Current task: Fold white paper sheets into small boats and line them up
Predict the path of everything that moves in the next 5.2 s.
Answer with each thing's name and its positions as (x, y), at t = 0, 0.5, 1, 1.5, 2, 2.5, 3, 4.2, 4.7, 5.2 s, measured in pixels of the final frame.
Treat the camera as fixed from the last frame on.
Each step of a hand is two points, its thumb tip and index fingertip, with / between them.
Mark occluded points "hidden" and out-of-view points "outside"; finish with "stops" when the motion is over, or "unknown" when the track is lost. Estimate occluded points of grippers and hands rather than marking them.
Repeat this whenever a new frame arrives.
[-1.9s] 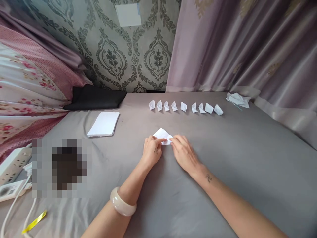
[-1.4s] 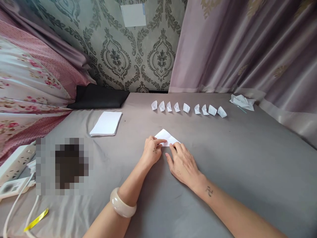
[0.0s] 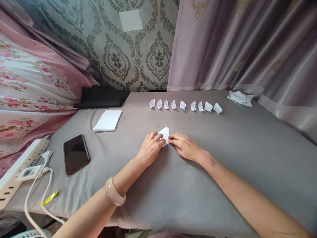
left hand: (161, 144)/(166, 145) (163, 138)/(163, 141) (162, 137)/(163, 141) (161, 137)/(160, 140) (160, 135)/(159, 140) (159, 136)/(158, 140) (159, 135)/(158, 140) (171, 154)/(167, 140) (154, 146)/(151, 141) (156, 143)/(161, 145)
right hand: (176, 143)/(166, 143) (177, 142)/(167, 143) (181, 142)/(167, 140) (178, 143)/(167, 144) (175, 142)/(167, 144) (175, 143)/(167, 145) (176, 144)/(168, 147) (172, 145)/(163, 143) (173, 145)/(165, 145) (165, 146)/(162, 148)

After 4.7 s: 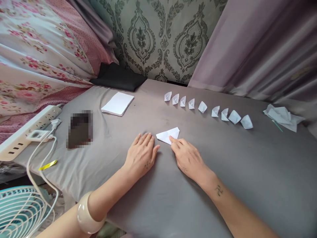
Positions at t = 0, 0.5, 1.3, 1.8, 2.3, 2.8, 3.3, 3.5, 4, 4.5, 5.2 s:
folded white paper sheet: (168, 136) (169, 145) (177, 138) stops
left hand: (157, 148)/(155, 140) (160, 144)/(165, 147) (171, 136)/(171, 133) (172, 135)/(171, 134) (173, 134)/(173, 133) (175, 135)/(173, 135) (171, 133)/(172, 136) (169, 133)/(172, 136) (165, 139)/(168, 140) (166, 142)/(168, 144) (173, 136)/(171, 131)
right hand: (179, 152)/(170, 148) (170, 151)/(165, 152) (177, 144)/(182, 131) (179, 142)/(182, 134) (181, 137)/(182, 137) (178, 138)/(178, 137) (185, 138)/(180, 139) (187, 139)/(180, 141) (191, 144)/(183, 145) (177, 144)/(177, 139) (185, 139)/(181, 133)

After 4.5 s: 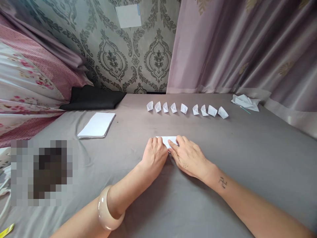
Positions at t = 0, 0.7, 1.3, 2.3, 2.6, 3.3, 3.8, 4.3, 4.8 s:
folded white paper sheet: (168, 141) (169, 143) (171, 145) (175, 146) (175, 144) (175, 145) (175, 145) (177, 145) (174, 144)
left hand: (158, 151)/(161, 152) (164, 141)/(161, 137) (168, 141)/(168, 139) (169, 150)/(165, 152) (167, 148)/(166, 151) (167, 145)/(161, 151) (168, 146)/(160, 150) (165, 146)/(175, 146) (165, 149)/(174, 150)
right hand: (170, 149)/(169, 144) (176, 141)/(171, 136) (178, 144)/(174, 144) (186, 149)/(183, 153) (185, 149)/(183, 152) (184, 146)/(193, 153) (183, 146)/(193, 153) (187, 146)/(192, 149) (175, 159)/(172, 148)

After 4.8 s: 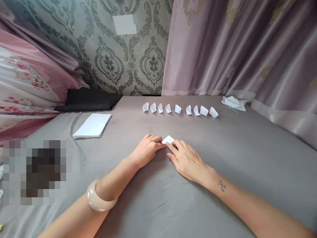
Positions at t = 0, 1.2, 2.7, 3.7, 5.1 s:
folded white paper sheet: (168, 141) (171, 138) (187, 137) (174, 151) (174, 146)
left hand: (160, 146)/(168, 148) (164, 144)/(161, 147) (184, 160)/(180, 164) (170, 142)/(172, 143) (169, 139)/(172, 140)
right hand: (169, 155)/(166, 145) (189, 139)/(183, 138) (186, 133)/(185, 136) (175, 147)/(173, 152) (180, 141)/(175, 144)

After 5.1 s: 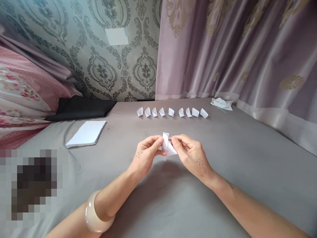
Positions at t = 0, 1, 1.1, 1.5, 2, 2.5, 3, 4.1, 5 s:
folded white paper sheet: (168, 146) (170, 146) (171, 146) (172, 153) (169, 147) (169, 148) (170, 161) (169, 165) (173, 159)
left hand: (163, 139)/(165, 140) (167, 143)/(168, 143) (168, 144)/(169, 143) (169, 144)/(170, 144) (167, 143)/(171, 146) (165, 142)/(170, 145) (166, 143)/(172, 147) (167, 147)/(170, 155) (168, 145)/(168, 147)
right hand: (173, 141)/(168, 144) (174, 145)/(171, 147) (174, 145)/(171, 146) (173, 145)/(170, 146) (175, 146)/(169, 146) (178, 149)/(167, 146) (177, 152)/(169, 148) (177, 156)/(170, 155) (172, 144)/(171, 150)

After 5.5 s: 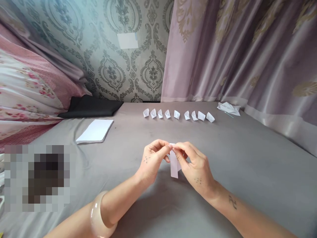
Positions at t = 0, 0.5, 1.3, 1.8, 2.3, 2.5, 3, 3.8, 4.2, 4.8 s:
folded white paper sheet: (174, 161) (175, 162) (177, 162) (176, 164) (173, 164) (174, 166) (174, 166) (187, 149) (184, 141) (177, 150)
left hand: (173, 146)/(172, 150) (174, 145)/(175, 147) (175, 146)/(173, 143) (174, 145)/(172, 151) (169, 142)/(163, 151) (172, 145)/(164, 153) (173, 146)/(160, 153) (175, 153)/(176, 154) (178, 155)/(177, 156) (173, 146)/(175, 146)
right hand: (178, 151)/(173, 150) (178, 149)/(172, 146) (175, 146)/(172, 144) (173, 148)/(173, 154) (168, 148)/(171, 155) (168, 148)/(171, 155) (170, 149)/(175, 158) (178, 152)/(180, 157) (178, 146)/(178, 146) (173, 155)/(175, 161)

